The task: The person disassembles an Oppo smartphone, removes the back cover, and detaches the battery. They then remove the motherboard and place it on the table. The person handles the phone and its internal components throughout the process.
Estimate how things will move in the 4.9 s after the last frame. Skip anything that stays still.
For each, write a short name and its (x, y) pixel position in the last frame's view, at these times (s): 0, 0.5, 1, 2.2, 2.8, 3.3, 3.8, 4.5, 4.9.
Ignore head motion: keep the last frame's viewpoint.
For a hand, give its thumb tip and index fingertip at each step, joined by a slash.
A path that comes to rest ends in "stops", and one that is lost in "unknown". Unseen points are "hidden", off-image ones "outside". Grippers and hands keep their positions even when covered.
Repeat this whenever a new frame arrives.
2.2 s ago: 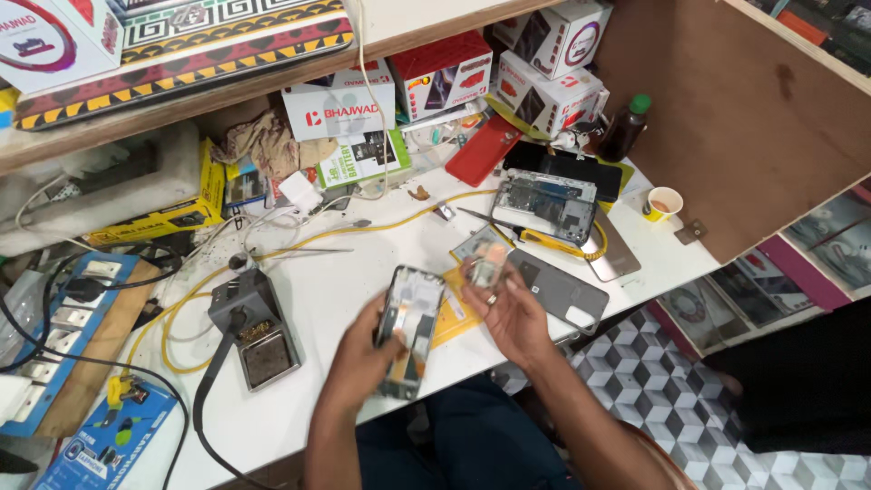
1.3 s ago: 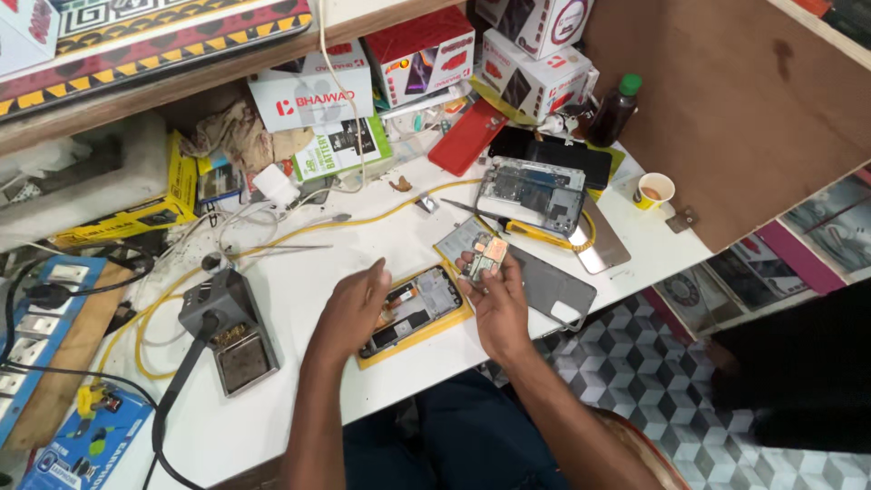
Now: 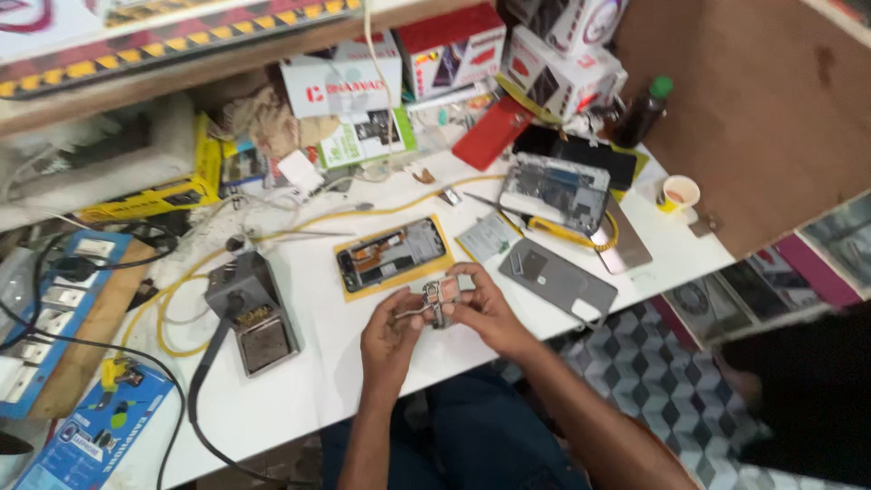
small phone motherboard with copper shield: (435, 302) (424, 298) stops
left hand: (420, 320)/(409, 292) (411, 312)/(400, 292) (405, 310)/(402, 300) (390, 304)/(389, 293) (410, 311)/(395, 292) (411, 312)/(398, 294) stops
right hand: (450, 307)/(448, 277) (439, 299)/(432, 275) (429, 307)/(424, 279) (436, 298)/(424, 276) (436, 299)/(427, 287) (435, 299)/(426, 289) (435, 298)/(428, 293) (435, 299)/(430, 296) (432, 303)/(432, 298)

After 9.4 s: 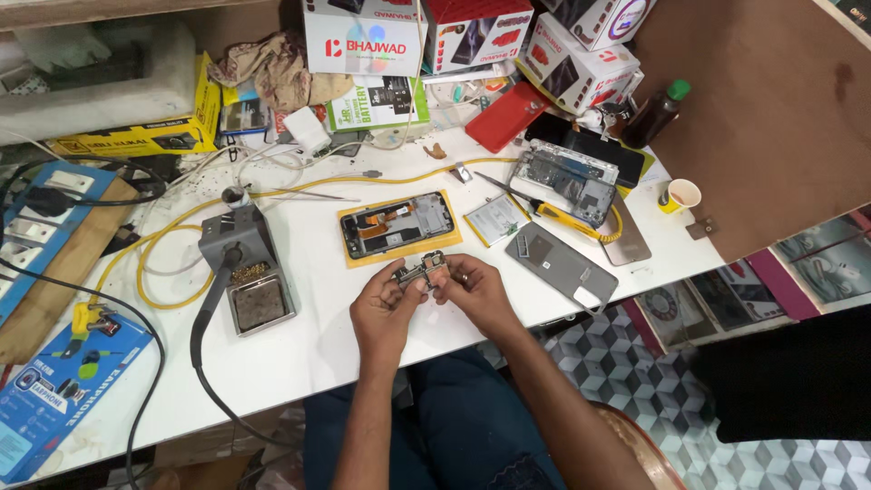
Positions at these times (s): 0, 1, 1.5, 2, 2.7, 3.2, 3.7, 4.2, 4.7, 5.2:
small phone motherboard with copper shield: (423, 271) (426, 271) (426, 272) (406, 265) (420, 262) (423, 263) stops
left hand: (420, 284)/(405, 259) (423, 285)/(407, 261) (424, 285)/(405, 258) (389, 273)/(383, 253) (407, 277)/(400, 254) stops
right hand: (441, 281)/(434, 267) (444, 273)/(438, 271) (435, 277)/(435, 274) (468, 272)/(461, 274) (436, 278)/(436, 245) stops

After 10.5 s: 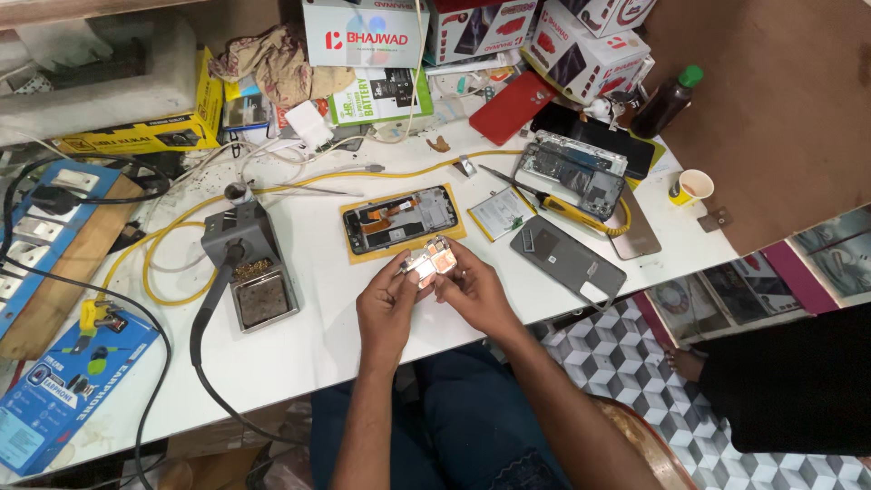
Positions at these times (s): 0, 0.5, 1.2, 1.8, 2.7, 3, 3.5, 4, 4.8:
small phone motherboard with copper shield: (429, 260) (430, 259) (430, 261) (419, 258) (421, 264) (415, 276) (437, 283) (479, 259) (486, 254)
left hand: (415, 275)/(409, 250) (417, 275)/(413, 251) (419, 277)/(415, 252) (404, 272)/(397, 247) (401, 273)/(393, 253) (391, 274)/(385, 257) (416, 278)/(406, 259) (417, 250)/(376, 200) (410, 262)/(387, 188)
right hand: (439, 281)/(441, 239) (434, 279)/(436, 239) (431, 284)/(439, 242) (464, 264)/(455, 255) (444, 283)/(439, 279) (432, 300)/(443, 260) (441, 306)/(449, 260) (479, 283)/(494, 246) (486, 278)/(503, 242)

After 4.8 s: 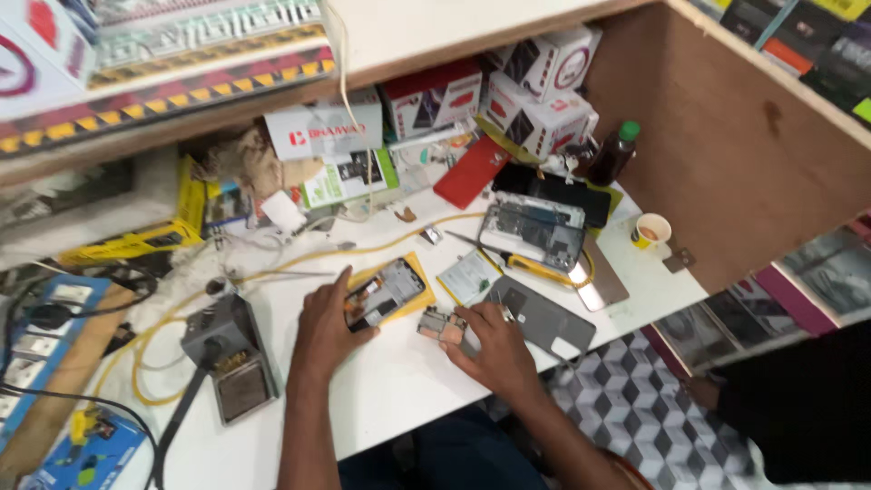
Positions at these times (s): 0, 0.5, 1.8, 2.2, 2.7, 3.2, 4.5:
opened smartphone body with orange flex cable: (380, 295) (384, 295) (348, 313) (349, 311) (352, 313) (366, 318) (376, 328)
small phone motherboard with copper shield: (442, 325) (448, 318) (400, 314) stops
left hand: (375, 338)/(346, 270) (391, 335)/(342, 283) (364, 349)/(300, 323) (367, 348)/(295, 327) (372, 348)/(294, 323) (380, 366)/(305, 324) (350, 359)/(359, 340)
right hand: (447, 349)/(460, 310) (450, 339)/(466, 305) (417, 333)/(408, 297) (398, 336)/(400, 334) (369, 398)/(365, 336) (375, 375)/(369, 340) (417, 349)/(396, 321)

